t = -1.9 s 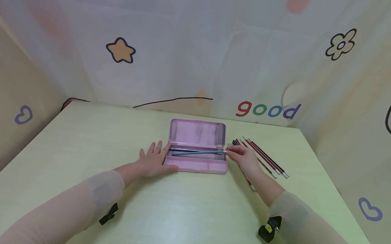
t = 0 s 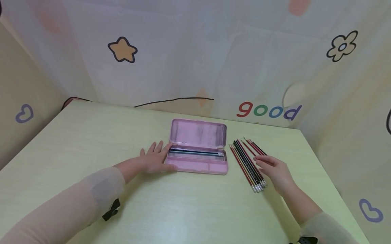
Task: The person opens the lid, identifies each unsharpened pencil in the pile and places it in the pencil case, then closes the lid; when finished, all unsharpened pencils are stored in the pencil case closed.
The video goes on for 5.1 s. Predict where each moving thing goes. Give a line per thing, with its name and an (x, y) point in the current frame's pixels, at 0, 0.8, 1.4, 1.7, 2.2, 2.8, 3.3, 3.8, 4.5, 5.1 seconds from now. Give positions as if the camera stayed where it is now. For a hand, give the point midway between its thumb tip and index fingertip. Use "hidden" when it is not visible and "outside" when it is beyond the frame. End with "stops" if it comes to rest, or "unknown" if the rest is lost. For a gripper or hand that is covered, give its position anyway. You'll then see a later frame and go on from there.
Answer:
red unsharpened pencil: (263, 157) (263, 157) (263, 157) (263, 157) (257, 156) (257, 153) (256, 151) (256, 150) (251, 152) (241, 155)
right hand: (253, 156) (263, 172) (263, 174) (263, 174) (271, 167) (276, 161) (276, 159) (277, 158) (272, 158) (264, 159)

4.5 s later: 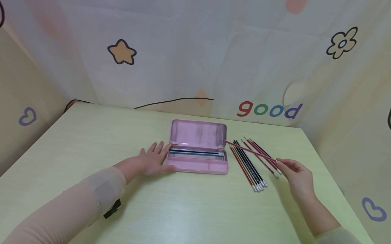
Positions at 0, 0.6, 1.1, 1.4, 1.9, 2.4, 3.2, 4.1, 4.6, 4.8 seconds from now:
red unsharpened pencil: (251, 151) (241, 154) (228, 152) (221, 153) (213, 154) (205, 154) (198, 156) stops
right hand: (273, 158) (265, 158) (253, 155) (246, 153) (239, 152) (232, 151) (224, 152) (250, 154) (263, 169) (264, 174)

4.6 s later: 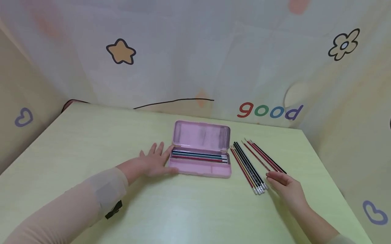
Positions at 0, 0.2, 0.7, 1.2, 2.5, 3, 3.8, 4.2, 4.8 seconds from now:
dark blue printed pencil: (252, 165) (252, 165) (252, 165) (254, 164) (255, 154) (241, 150) (217, 149) (210, 151) (201, 155)
right hand: (264, 171) (264, 176) (264, 178) (265, 179) (275, 163) (265, 159) (243, 151) (237, 151) (227, 154)

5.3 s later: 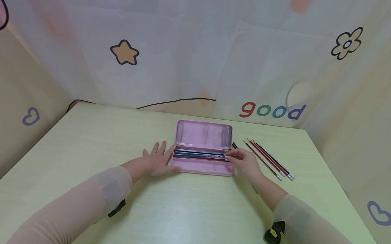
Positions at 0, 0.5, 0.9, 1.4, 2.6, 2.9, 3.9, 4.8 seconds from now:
black unsharpened pencil: (250, 166) (250, 166) (250, 166) (250, 166) (250, 166) (250, 166) (252, 163) (255, 160)
right hand: (227, 154) (227, 154) (228, 154) (237, 153) (262, 175) (263, 177) (266, 179) (274, 170)

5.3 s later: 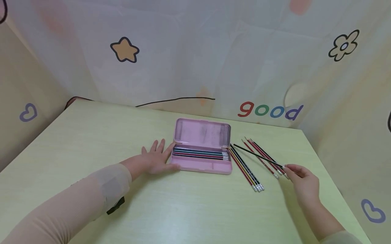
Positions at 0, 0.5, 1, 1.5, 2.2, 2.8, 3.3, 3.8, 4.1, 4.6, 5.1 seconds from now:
black unsharpened pencil: (259, 156) (256, 155) (240, 153) (223, 152) (207, 152) (202, 152) stops
right hand: (279, 162) (278, 161) (263, 157) (248, 153) (235, 149) (228, 150) (227, 152) (228, 151) (229, 151) (240, 155) (252, 166)

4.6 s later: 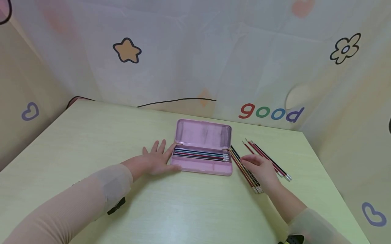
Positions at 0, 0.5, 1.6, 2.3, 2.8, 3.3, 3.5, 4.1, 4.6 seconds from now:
black printed pencil: (248, 168) (248, 168) (250, 165) (252, 162) (265, 154) (248, 154) (237, 154) (222, 155) (218, 154)
right hand: (240, 156) (253, 168) (264, 179) (270, 172) (286, 162) (271, 158) (261, 156) (247, 153) (245, 152)

